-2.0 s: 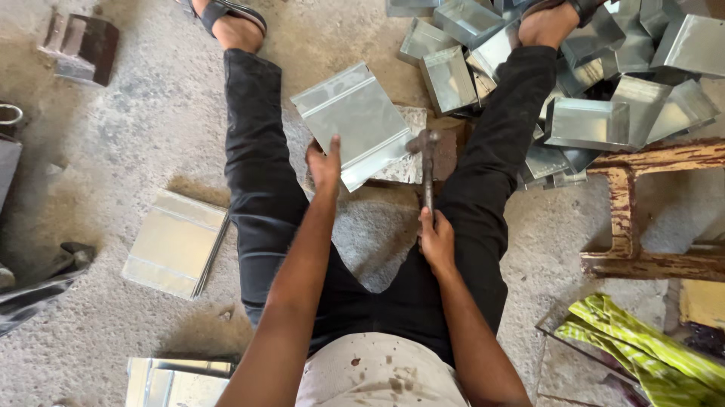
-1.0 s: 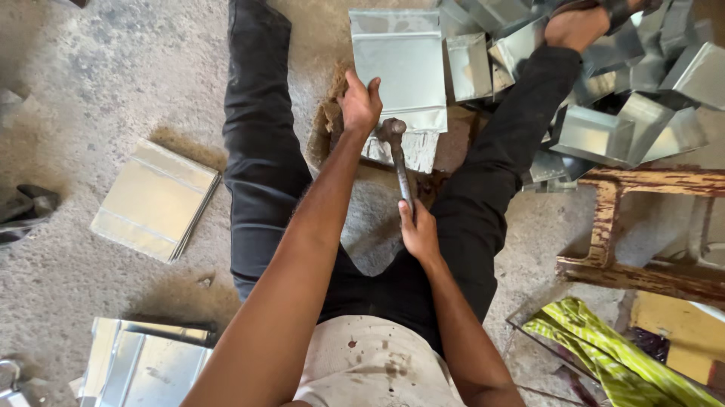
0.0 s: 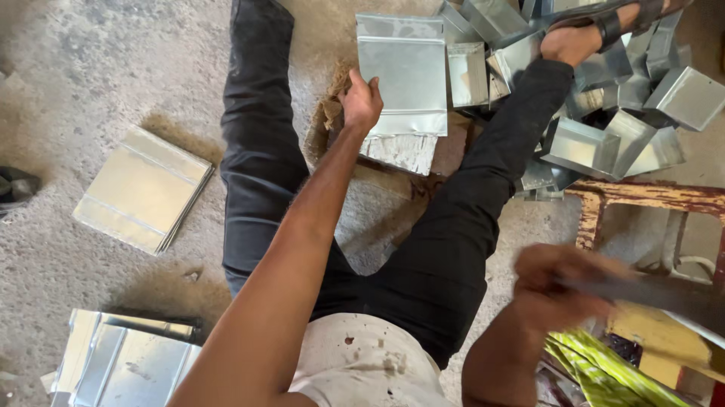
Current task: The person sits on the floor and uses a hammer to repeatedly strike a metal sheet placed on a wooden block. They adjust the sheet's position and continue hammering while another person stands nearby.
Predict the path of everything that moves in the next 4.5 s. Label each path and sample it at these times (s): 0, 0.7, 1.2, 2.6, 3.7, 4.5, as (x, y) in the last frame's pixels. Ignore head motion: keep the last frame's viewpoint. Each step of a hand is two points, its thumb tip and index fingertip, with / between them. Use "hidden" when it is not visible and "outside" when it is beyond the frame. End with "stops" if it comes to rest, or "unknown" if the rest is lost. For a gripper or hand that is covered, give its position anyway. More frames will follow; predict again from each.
ball-peen hammer: (657, 294) (682, 300) (468, 158) (555, 153) (462, 162) (544, 139)
ridged galvanized metal sheet: (402, 75) (399, 80) (401, 80) (393, 84) (384, 81) (378, 83)
left hand: (376, 80)/(362, 72) (387, 91)/(358, 75) (386, 91)/(359, 77) (377, 95)/(350, 76) (366, 91)/(339, 74) (360, 92)/(340, 76)
right hand: (605, 309)/(570, 261) (640, 303)/(611, 256) (463, 217)/(450, 220) (526, 222)/(499, 224) (453, 197)/(440, 206) (507, 196)/(489, 202)

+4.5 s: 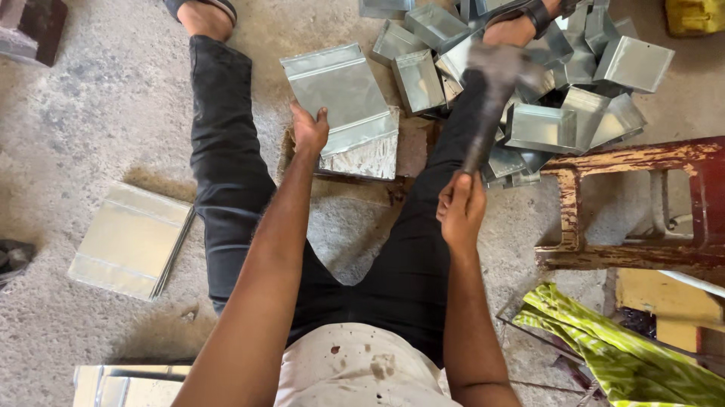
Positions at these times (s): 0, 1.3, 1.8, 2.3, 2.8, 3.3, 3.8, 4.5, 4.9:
ball-peen hammer: (487, 119) (556, 223) (471, 138) (424, 157) (535, 221) (447, 154) (394, 154) (435, 141) (377, 163)
ridged galvanized metal sheet: (339, 98) (351, 93) (351, 92) (353, 93) (353, 95) (356, 94) (353, 91) stops
left hand: (323, 110)/(302, 98) (334, 104)/(311, 98) (336, 103)/(309, 95) (337, 104)/(312, 98) (337, 105)/(312, 99) (334, 104)/(316, 98) (327, 100)/(314, 97) stops
right hand: (465, 178)/(452, 188) (482, 238)/(456, 225) (444, 199)/(432, 198) (413, 202)/(410, 206) (470, 239)/(449, 216) (434, 214)/(420, 218) (404, 199)/(399, 211) (420, 204)/(411, 209) (390, 204)/(390, 215)

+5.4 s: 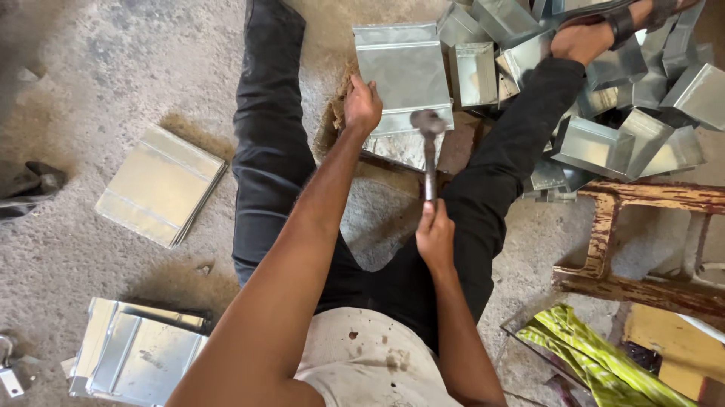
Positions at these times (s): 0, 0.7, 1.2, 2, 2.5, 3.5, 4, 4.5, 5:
ball-peen hammer: (431, 164) (463, 178) (463, 178) (448, 173) (439, 169) (463, 143) (443, 152) (468, 136) (476, 134)
ridged galvanized metal sheet: (403, 78) (369, 73) (398, 120) (391, 120) (381, 114) (375, 123) (371, 123) (371, 116) (369, 114)
left hand: (373, 83)/(360, 78) (363, 104)/(340, 85) (387, 158)/(412, 156) (406, 97)/(385, 57) (356, 104)/(320, 83) (353, 119)/(312, 103) (349, 116)/(309, 102) (346, 112)/(310, 101) (346, 108)/(311, 99)
right hand: (428, 202)/(425, 212) (457, 201)/(439, 209) (461, 203)/(439, 212) (438, 205)/(430, 213) (433, 203)/(427, 216) (451, 177)/(442, 185) (442, 177)/(438, 188) (461, 177)/(451, 193) (463, 183)/(452, 195)

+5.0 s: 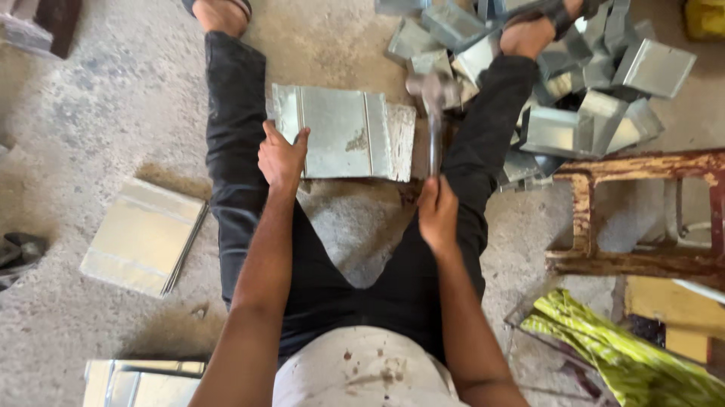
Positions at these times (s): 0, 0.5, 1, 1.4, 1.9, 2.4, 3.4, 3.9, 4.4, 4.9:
ball-peen hammer: (435, 133) (423, 163) (416, 171) (414, 177) (396, 179) (389, 185) (591, 307) (646, 262) (436, 162) (395, 184)
ridged galvanized metal sheet: (332, 132) (334, 127) (329, 133) (322, 133) (322, 115) (335, 112) (333, 117) stops
left hand: (309, 131)/(274, 128) (307, 127)/(273, 124) (304, 127)/(272, 126) (297, 128)/(267, 130) (298, 123)/(267, 115) (316, 121)/(280, 111) stops
right hand: (431, 182)/(424, 195) (415, 198)/(412, 206) (422, 201)/(420, 216) (420, 207)/(418, 220) (399, 210)/(394, 221) (390, 215)/(391, 224) (471, 244)/(456, 232) (590, 280)/(553, 242) (443, 214)/(427, 223) (412, 215)/(408, 221)

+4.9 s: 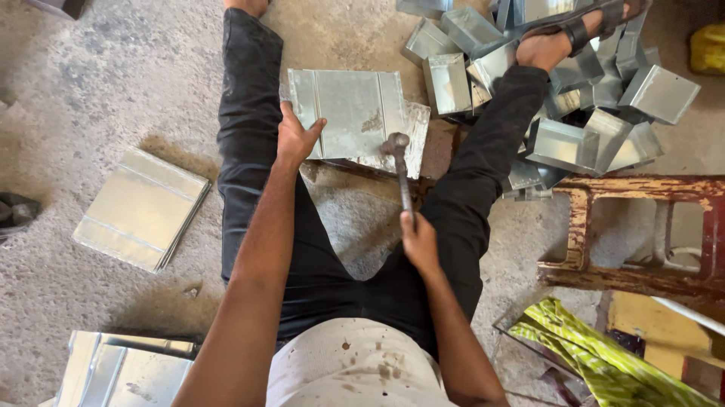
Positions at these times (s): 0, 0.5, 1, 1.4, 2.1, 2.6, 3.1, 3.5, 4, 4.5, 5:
ball-peen hammer: (403, 183) (617, 291) (630, 237) (416, 171) (417, 170) (558, 242) (641, 256) (417, 166) (557, 222) (644, 247) (471, 138)
ridged galvanized metal sheet: (347, 113) (348, 117) (354, 121) (352, 125) (353, 127) (352, 126) (359, 131) (356, 136) (357, 134) (363, 138) (362, 141)
left hand: (324, 121)/(294, 104) (327, 120)/(294, 102) (329, 125)/(298, 102) (328, 124)/(295, 103) (329, 121)/(294, 100) (328, 126)/(296, 108) (332, 129)/(301, 110) (330, 130)/(297, 109) (334, 129)/(301, 111) (336, 131)/(306, 112) (334, 136)/(304, 118)
right hand: (418, 215)/(412, 221) (525, 264)/(509, 231) (559, 240)/(537, 230) (422, 209)/(412, 222) (418, 210)/(415, 221) (480, 240)/(466, 220) (581, 256)/(553, 237) (424, 205)/(418, 218) (472, 218)/(463, 209) (603, 256)/(564, 226) (468, 207)/(453, 213)

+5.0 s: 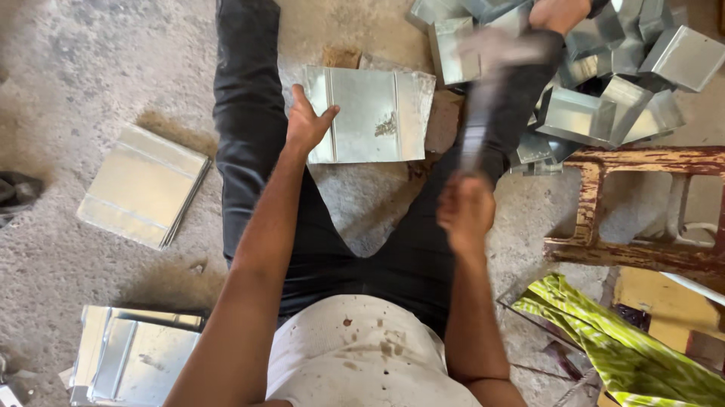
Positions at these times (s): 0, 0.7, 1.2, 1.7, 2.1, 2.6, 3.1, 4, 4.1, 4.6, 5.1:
ball-peen hammer: (479, 113) (479, 118) (409, 139) (634, 242) (495, 96) (415, 127) (600, 188) (420, 115) (450, 85) (414, 117) (620, 172)
right hand: (474, 187)/(458, 193) (472, 188)/(459, 198) (424, 176)/(418, 183) (537, 213)/(522, 192) (490, 169)/(474, 178) (428, 162)/(423, 173) (495, 178)/(484, 167) (426, 153)/(419, 167) (455, 152)/(442, 167) (424, 154)/(422, 156) (531, 172)/(508, 156)

